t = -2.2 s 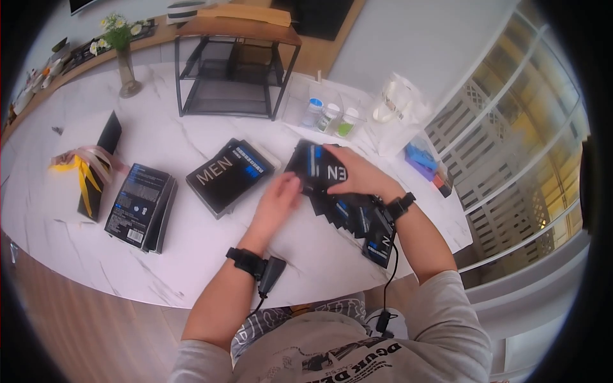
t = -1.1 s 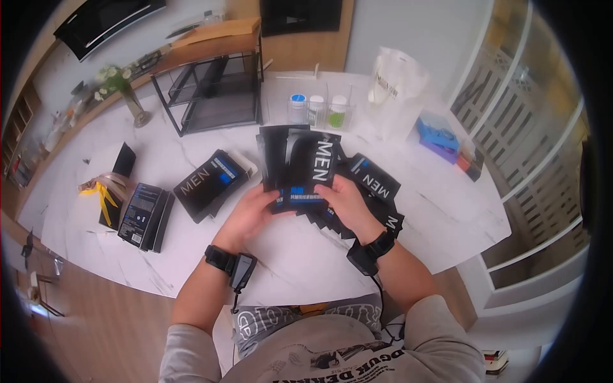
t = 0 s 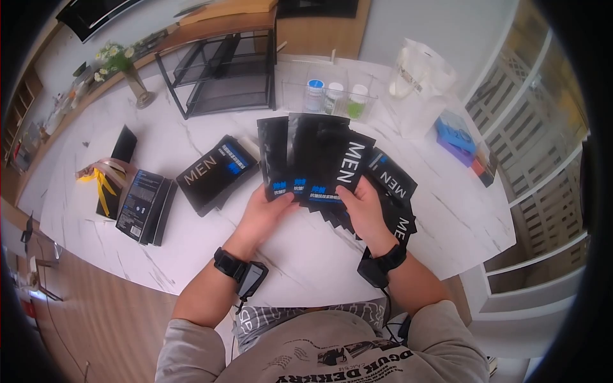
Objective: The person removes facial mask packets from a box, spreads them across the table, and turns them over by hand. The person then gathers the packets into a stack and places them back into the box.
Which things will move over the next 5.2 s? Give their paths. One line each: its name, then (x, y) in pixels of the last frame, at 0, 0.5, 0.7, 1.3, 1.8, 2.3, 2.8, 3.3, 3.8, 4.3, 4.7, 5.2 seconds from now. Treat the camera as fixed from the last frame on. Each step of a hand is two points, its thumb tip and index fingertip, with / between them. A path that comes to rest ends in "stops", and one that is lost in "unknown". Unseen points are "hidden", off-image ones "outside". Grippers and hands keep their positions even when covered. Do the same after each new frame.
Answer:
bunch of black MEN mask packets: (312, 160) (315, 159) (315, 159) (315, 162) (314, 159) (318, 160) (318, 160) (318, 160) (321, 164) (311, 201) (311, 206) (334, 158)
left hand: (290, 195)/(291, 181) (290, 197)/(288, 169) (291, 197)/(289, 167) (289, 195)/(286, 166) (291, 195)/(295, 177) (290, 193)/(296, 179) (292, 196)/(297, 184) (291, 195)/(297, 186) (296, 203)/(303, 190) (296, 210)/(305, 197) (289, 212)/(304, 198) (293, 211)/(297, 176)
right hand: (337, 188)/(334, 173) (342, 185)/(339, 172) (345, 185)/(340, 174) (342, 185)/(338, 172) (343, 187)/(339, 171) (340, 189)/(332, 181) (340, 188)/(334, 182) (342, 186)/(336, 180) (343, 186)/(337, 180) (333, 203)/(325, 195) (332, 208)/(320, 196) (344, 190)/(340, 185)

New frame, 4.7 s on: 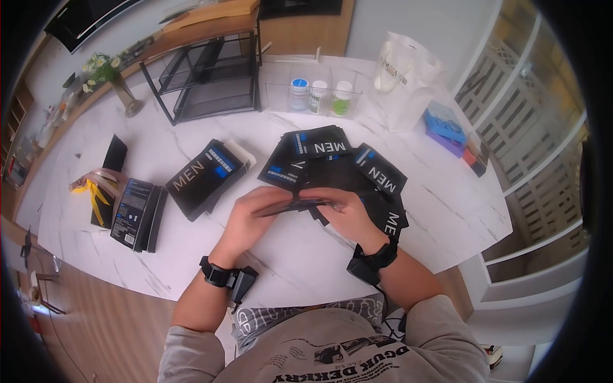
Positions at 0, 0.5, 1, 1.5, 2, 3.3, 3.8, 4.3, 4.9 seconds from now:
bunch of black MEN mask packets: (297, 205) (318, 156) (279, 166) (297, 186) (298, 185) (301, 184) (302, 188) (300, 199) (295, 204)
left hand: (275, 213)/(289, 197) (279, 211)/(280, 176) (285, 207)/(292, 189) (284, 207)/(289, 191) (289, 212)/(297, 202) (291, 213)/(298, 209) (279, 195)/(274, 169) (249, 176)/(285, 194) (244, 171)/(283, 191)
right hand: (318, 207)/(305, 195) (329, 187)/(326, 182) (294, 239)/(287, 197) (316, 192)/(312, 181) (320, 189)/(316, 181) (320, 190)/(314, 183) (321, 190)/(315, 178) (330, 181)/(317, 171) (337, 175)/(318, 190)

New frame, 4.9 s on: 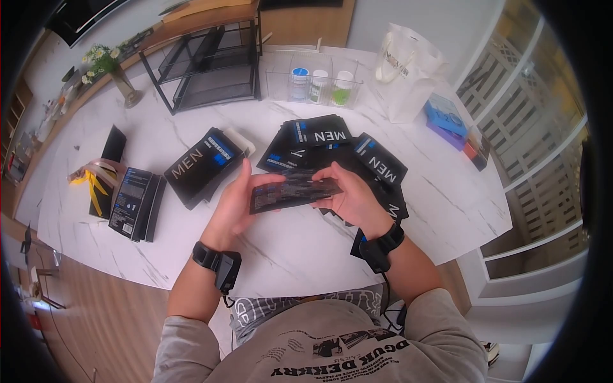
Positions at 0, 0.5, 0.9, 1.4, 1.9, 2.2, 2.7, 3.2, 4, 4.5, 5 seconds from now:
bunch of black MEN mask packets: (294, 191) (293, 187) (298, 190) (295, 192) (293, 201) (294, 195) (296, 194) (296, 193) (303, 178) (297, 193) (284, 185)
left hand: (243, 158)/(282, 178) (247, 162)/(279, 177) (281, 196)/(291, 194) (281, 202)/(284, 187) (278, 203)/(281, 192) (277, 205)/(279, 196) (277, 202)/(279, 194) (281, 200)/(279, 194) (273, 179)/(273, 154) (246, 161)/(284, 183) (267, 185)/(278, 190)
right hand: (337, 162)/(318, 178) (338, 159)/(320, 160) (318, 192)/(304, 182) (314, 198)/(307, 184) (317, 206)/(304, 188) (315, 203)/(305, 186) (315, 200)/(306, 187) (318, 199)/(307, 187) (319, 180)/(332, 146) (331, 168)/(310, 181) (305, 197)/(303, 187)

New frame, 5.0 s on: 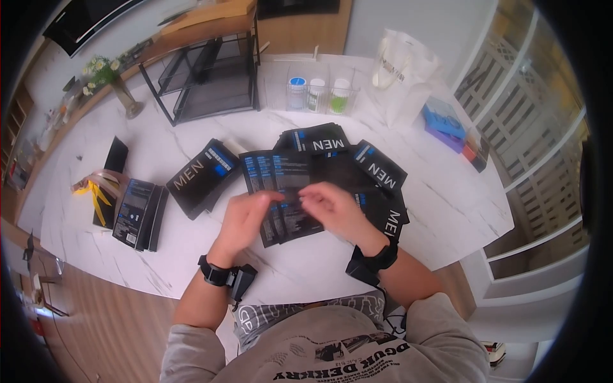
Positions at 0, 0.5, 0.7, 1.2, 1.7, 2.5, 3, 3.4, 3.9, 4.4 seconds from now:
bunch of black MEN mask packets: (284, 194) (288, 182) (293, 178) (294, 174) (293, 173) (293, 168) (295, 173) (294, 203) (294, 199) (299, 205)
left hand: (266, 195)/(278, 200) (300, 239)/(296, 178) (291, 214)/(288, 187) (270, 191)/(280, 189) (268, 187)/(285, 186) (262, 185)/(276, 188) (281, 206)/(285, 201) (286, 216)/(287, 200) (292, 222)/(294, 200) (283, 223)/(287, 212)
right hand: (304, 206)/(302, 196) (312, 201)/(296, 194) (313, 205)/(305, 190) (316, 190)/(308, 185) (318, 186)/(312, 183) (324, 181)/(319, 174) (313, 192)/(308, 186) (303, 208)/(303, 198) (302, 206)/(301, 191) (302, 212)/(299, 201)

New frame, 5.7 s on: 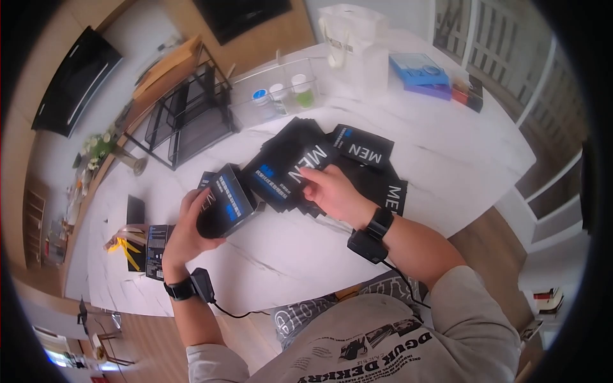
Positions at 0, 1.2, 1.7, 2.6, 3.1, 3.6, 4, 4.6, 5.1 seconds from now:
open black MEN mask box: (225, 202) (247, 205) (252, 202) (252, 203) (218, 199) (213, 199) (206, 206) stops
bunch of black MEN mask packets: (383, 192) (383, 192) (383, 192) (383, 192) (383, 192) (383, 192) (383, 192) (341, 196) (295, 217)
left hand: (221, 242)/(209, 188) (247, 244)/(231, 197) (250, 239)/(237, 195) (251, 242)/(238, 198) (220, 235)/(198, 195) (209, 213)/(196, 192) (273, 216)/(273, 216) (275, 218)/(277, 214) (277, 218)/(287, 222)
right hand: (304, 169)/(303, 174) (306, 166)/(305, 178) (291, 183)/(290, 189) (287, 196)/(281, 188) (284, 208)/(280, 206) (289, 188)/(286, 190) (350, 173)/(350, 154) (350, 207)/(327, 172) (276, 208)/(267, 204)

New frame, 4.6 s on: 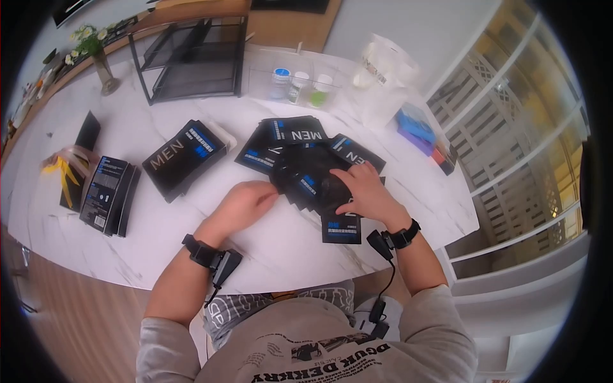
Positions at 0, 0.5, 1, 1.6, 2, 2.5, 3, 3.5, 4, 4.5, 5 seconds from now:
bunch of black MEN mask packets: (330, 198) (292, 202) (285, 166) (278, 156) (277, 157) (282, 152) (280, 154) (283, 160) (281, 158) (274, 151) (292, 162)
left hand: (275, 197)/(276, 194) (278, 198)/(278, 205) (262, 172)/(268, 169) (265, 185)/(271, 170) (270, 190)/(277, 174) (266, 189)/(269, 176) (265, 184)/(271, 168) (270, 187)/(276, 172) (272, 186)/(276, 174) (271, 185)/(267, 155) (272, 175)/(265, 153)
right hand: (341, 210)/(334, 172) (288, 188)/(280, 180) (299, 158)/(321, 133) (309, 165)/(301, 163) (308, 167)/(300, 164) (311, 164)/(306, 159) (311, 164)/(304, 163) (306, 168)/(300, 165) (306, 167)/(300, 161) (282, 192)/(287, 161) (302, 179)/(292, 165)

